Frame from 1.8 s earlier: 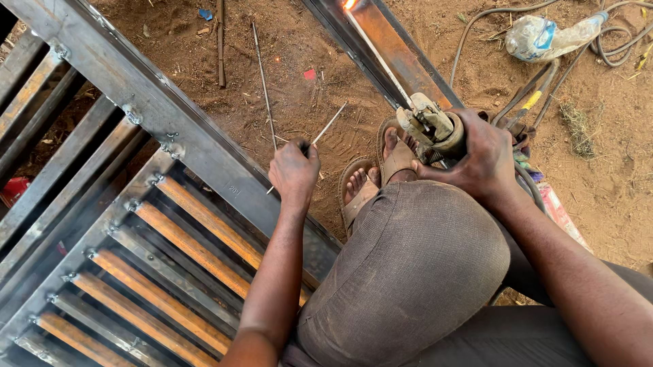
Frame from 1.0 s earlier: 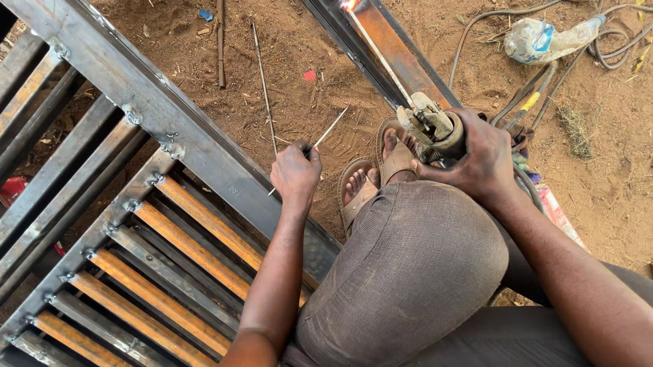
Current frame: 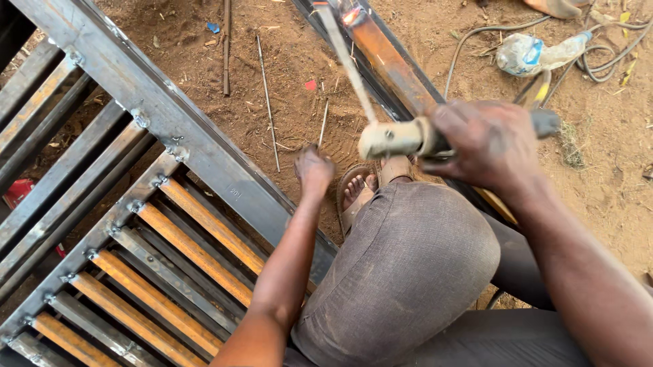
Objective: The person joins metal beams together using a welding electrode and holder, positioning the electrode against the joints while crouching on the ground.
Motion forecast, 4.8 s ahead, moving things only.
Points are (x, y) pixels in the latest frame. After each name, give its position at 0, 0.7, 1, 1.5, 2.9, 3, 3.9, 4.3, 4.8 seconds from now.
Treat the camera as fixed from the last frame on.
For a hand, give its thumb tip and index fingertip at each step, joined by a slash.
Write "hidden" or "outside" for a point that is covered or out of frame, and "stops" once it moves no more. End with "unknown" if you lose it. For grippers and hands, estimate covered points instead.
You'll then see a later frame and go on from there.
welding electrode holder with electrode: (413, 138) (511, 111) (516, 100) (505, 92) (445, 100) (470, 83) (440, 108) stops
left hand: (323, 156)/(315, 143) (443, 83)/(417, 94) (438, 84)/(416, 98) (453, 81)/(429, 82) (438, 166)/(438, 156) (440, 161)/(447, 143) (428, 159)/(430, 163) (429, 159)/(431, 164) (430, 160)/(439, 156)
right hand: (425, 152)/(435, 120) (472, 144)/(518, 91) (473, 137)/(522, 83) (463, 133)/(504, 81) (430, 146)/(455, 109) (444, 135)/(464, 93) (420, 154)/(448, 106) (424, 153)/(449, 104) (426, 153)/(452, 103)

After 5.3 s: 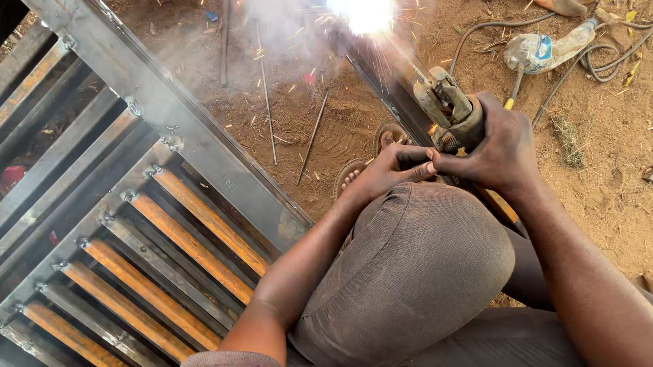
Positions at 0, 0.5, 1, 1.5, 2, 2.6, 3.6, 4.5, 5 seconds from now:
welding electrode holder with electrode: (452, 110) (457, 109) (458, 109) (463, 110) (461, 111) (489, 98) (490, 98) (477, 106) (465, 110)
thin welding rod: (312, 140) (312, 140) (312, 140) (312, 140) (312, 140) (315, 121) (320, 77) (342, 44) (346, 47)
left hand: (433, 169)/(440, 169) (437, 172)/(445, 168) (436, 174)/(442, 163) (434, 172)/(443, 168) (439, 175)/(448, 169) (319, 145)/(301, 137) (306, 104)/(304, 100) (316, 66)/(317, 65) (324, 63)/(323, 69)
right hand: (431, 157)/(463, 111) (434, 153)/(466, 106) (433, 152)/(466, 112) (439, 157)/(481, 123) (436, 153)/(468, 114) (448, 136)/(490, 95) (452, 142)/(488, 98) (451, 149)/(482, 109) (444, 152)/(478, 111)

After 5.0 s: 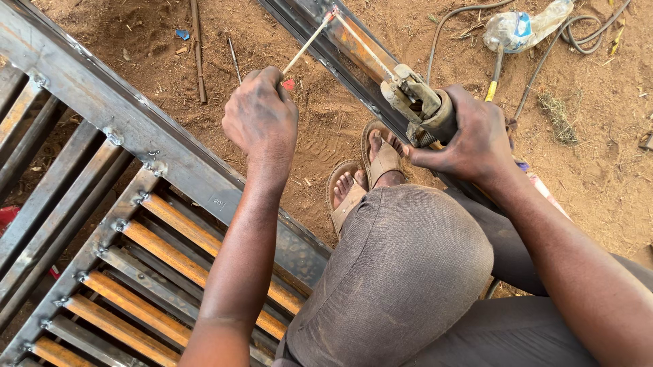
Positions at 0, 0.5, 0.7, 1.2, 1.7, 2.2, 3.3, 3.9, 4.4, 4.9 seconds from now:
welding electrode holder with electrode: (421, 106) (421, 104) (422, 105) (421, 106) (424, 106) (421, 107) (420, 110) (417, 104) (443, 94) (602, 98)
thin welding rod: (291, 65) (288, 61) (292, 61) (291, 63) (294, 63) (290, 67) (289, 148) (291, 154) (291, 155) (290, 149)
left hand: (278, 81)/(278, 87) (280, 77)/(277, 84) (283, 80)/(281, 81) (280, 79)/(278, 78) (281, 78)/(273, 92) (275, 82)/(278, 90) (292, 169)/(289, 159) (297, 166)/(291, 163) (301, 170)/(287, 159) (248, 81)/(226, 63)
right hand: (408, 151)/(434, 105) (407, 150)/(435, 110) (405, 147)/(432, 100) (404, 151)/(429, 106) (407, 147)/(434, 105) (407, 150)/(432, 110) (403, 151)/(430, 109) (401, 147)/(428, 102) (415, 135)/(448, 85) (536, 151)/(561, 122)

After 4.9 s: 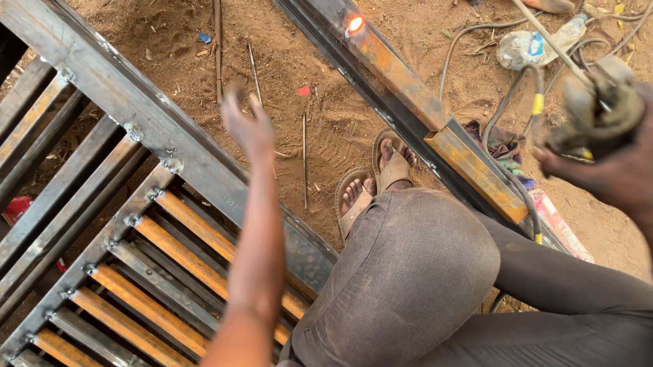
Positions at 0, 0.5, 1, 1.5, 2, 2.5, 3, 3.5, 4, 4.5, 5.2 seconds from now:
welding electrode holder with electrode: (600, 110) (602, 178) (603, 173) (589, 167) (409, 98) (393, 90) stops
long welded square steel tube: (369, 43) (318, 1) outside (282, 3) (250, 38) (244, 39) (240, 36) (244, 39) (241, 34) stops
right hand: (536, 161)/(561, 133) (575, 207)/(595, 197) (568, 206)/(593, 194) (543, 192)/(573, 174) (390, 140)/(414, 94) (376, 131)/(399, 91) (376, 133)/(398, 93) (381, 132)/(402, 94) (376, 129)/(398, 87) (375, 132)/(398, 94) (377, 131)/(398, 92)

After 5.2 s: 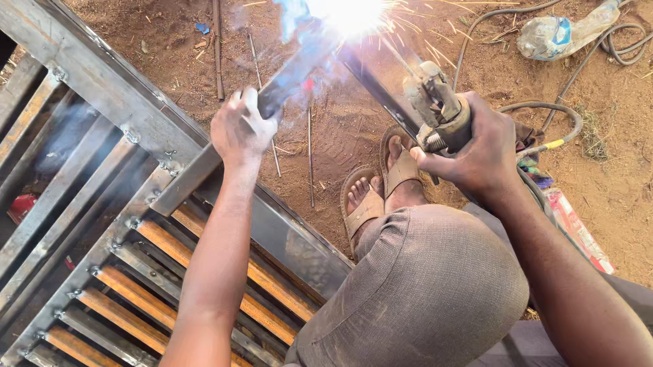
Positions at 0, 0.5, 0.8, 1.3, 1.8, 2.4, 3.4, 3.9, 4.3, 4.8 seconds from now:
welding electrode holder with electrode: (440, 108) (439, 111) (442, 108) (395, 130) (498, 60) (413, 117) (425, 109) stops
right hand: (418, 155)/(445, 113) (419, 156)/(444, 113) (423, 154)/(444, 113) (398, 160)/(423, 121) (458, 104)/(485, 69) (402, 151)/(428, 109) (413, 150)/(440, 104) (414, 150)/(440, 107) (417, 146)/(445, 109) (417, 154)/(443, 116)

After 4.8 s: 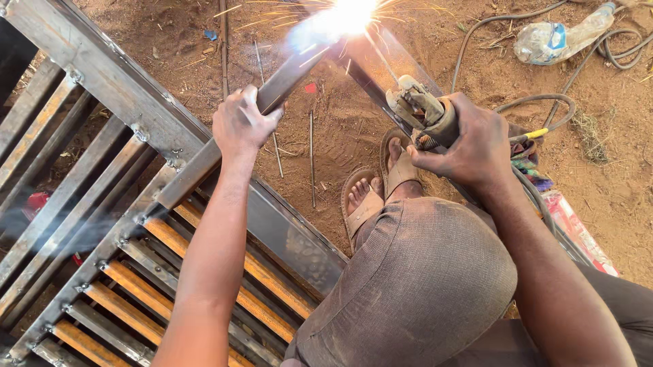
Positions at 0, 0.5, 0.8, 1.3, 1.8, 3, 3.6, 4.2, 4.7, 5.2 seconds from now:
welding electrode holder with electrode: (424, 112) (421, 112) (426, 103) (422, 104) (415, 105) (400, 134) (406, 114) (412, 116) stops
right hand: (414, 153)/(439, 115) (411, 150)/(436, 110) (411, 143)/(438, 107) (408, 141)/(432, 100) (406, 143)/(428, 101) (403, 143)/(416, 114) (400, 146)/(420, 101) (402, 144)/(428, 103) (403, 148)/(425, 108) (405, 150)/(429, 112)

